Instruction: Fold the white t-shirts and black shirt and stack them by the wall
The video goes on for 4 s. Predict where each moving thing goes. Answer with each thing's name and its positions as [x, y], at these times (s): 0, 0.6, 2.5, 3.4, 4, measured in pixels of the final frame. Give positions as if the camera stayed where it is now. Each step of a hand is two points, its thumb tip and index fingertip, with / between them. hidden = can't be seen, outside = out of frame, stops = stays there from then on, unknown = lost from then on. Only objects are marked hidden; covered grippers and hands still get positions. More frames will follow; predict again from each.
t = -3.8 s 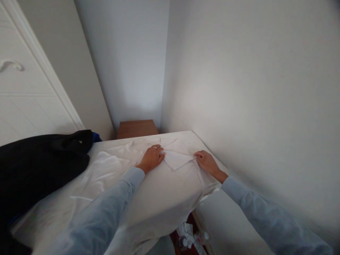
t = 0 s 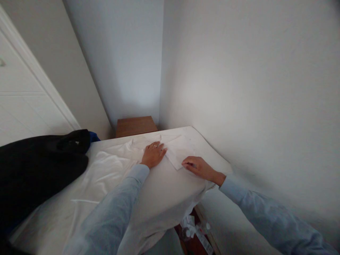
left hand: [165, 149]/[164, 145] [166, 153]/[164, 144] [136, 154]/[132, 145] [134, 149]/[133, 141] [132, 147]/[127, 139]
right hand: [184, 165]/[182, 167] [192, 155]/[190, 148] unknown

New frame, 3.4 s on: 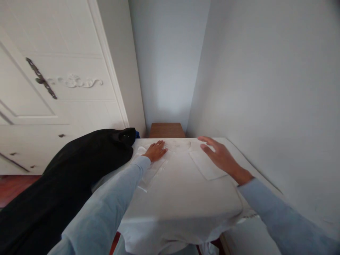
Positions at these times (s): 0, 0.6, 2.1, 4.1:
white t-shirt with red logo: [180, 190] [178, 188] [181, 197] [180, 190]
left hand: [166, 150]/[165, 143] [164, 148]/[161, 140] [142, 215]/[144, 201] [139, 253]/[136, 242]
right hand: [198, 148]/[195, 141] [185, 148]/[185, 143] [251, 214]/[249, 198] outside/[236, 253]

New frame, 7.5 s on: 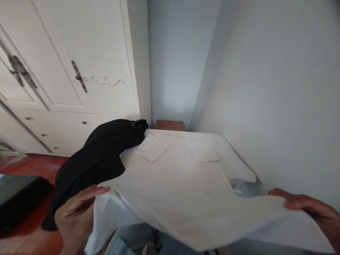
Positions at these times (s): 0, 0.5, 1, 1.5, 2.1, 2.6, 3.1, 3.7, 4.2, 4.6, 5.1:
white t-shirt with red logo: [178, 184] [178, 156] [177, 158] [178, 157] [176, 154] stops
left hand: [107, 194]/[104, 192] [148, 133]/[146, 136] [155, 137]/[157, 137] [151, 131]/[148, 129] [145, 150]/[142, 147] [145, 149]/[142, 148] [143, 148]/[141, 148] [140, 148]/[141, 146] [145, 144]/[141, 143] [142, 145]/[140, 142] [140, 146]/[137, 145]
right hand: [286, 211]/[287, 204] [209, 136]/[211, 135] [206, 137]/[209, 139] [206, 138]/[208, 137] [213, 156]/[215, 155] [216, 157]/[219, 157] [213, 156]/[217, 160] [216, 153]/[219, 159] [209, 145]/[212, 148] [208, 143]/[209, 143] [211, 143]/[213, 142]

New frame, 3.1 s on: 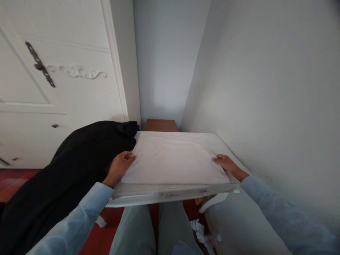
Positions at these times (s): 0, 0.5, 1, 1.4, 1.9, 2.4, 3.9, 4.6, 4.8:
left hand: [135, 156]/[133, 156] [132, 156]/[132, 154] [138, 151]/[133, 149] [134, 152]/[131, 149] [132, 154]/[127, 153] [126, 166]/[124, 160] [133, 172]/[136, 165] [127, 178]/[131, 167] [126, 181]/[134, 171]
right hand: [213, 159]/[216, 163] [215, 156]/[218, 161] [208, 147]/[210, 150] [205, 144]/[206, 144] [208, 145]/[210, 142] [218, 168]/[219, 163] [152, 196]/[148, 178] [173, 195]/[168, 176] [173, 195]/[168, 176]

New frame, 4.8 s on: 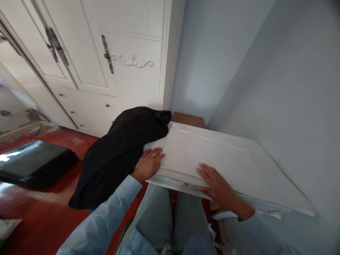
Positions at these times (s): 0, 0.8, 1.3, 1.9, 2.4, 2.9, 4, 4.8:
white t-shirt with red logo: [207, 157] [205, 156] [204, 156] [207, 156] [191, 154] [190, 153] [196, 154] [191, 155]
left hand: [158, 161]/[165, 155] [174, 179]/[177, 159] [172, 179]/[171, 158] [187, 175]/[183, 157] [216, 187]/[213, 166] stops
right hand: [199, 189]/[197, 169] [211, 194]/[205, 178] [259, 191]/[249, 193] [267, 179]/[261, 174] [200, 145]/[197, 139] [198, 137]/[196, 132] [228, 140]/[223, 139] [224, 137]/[222, 139]

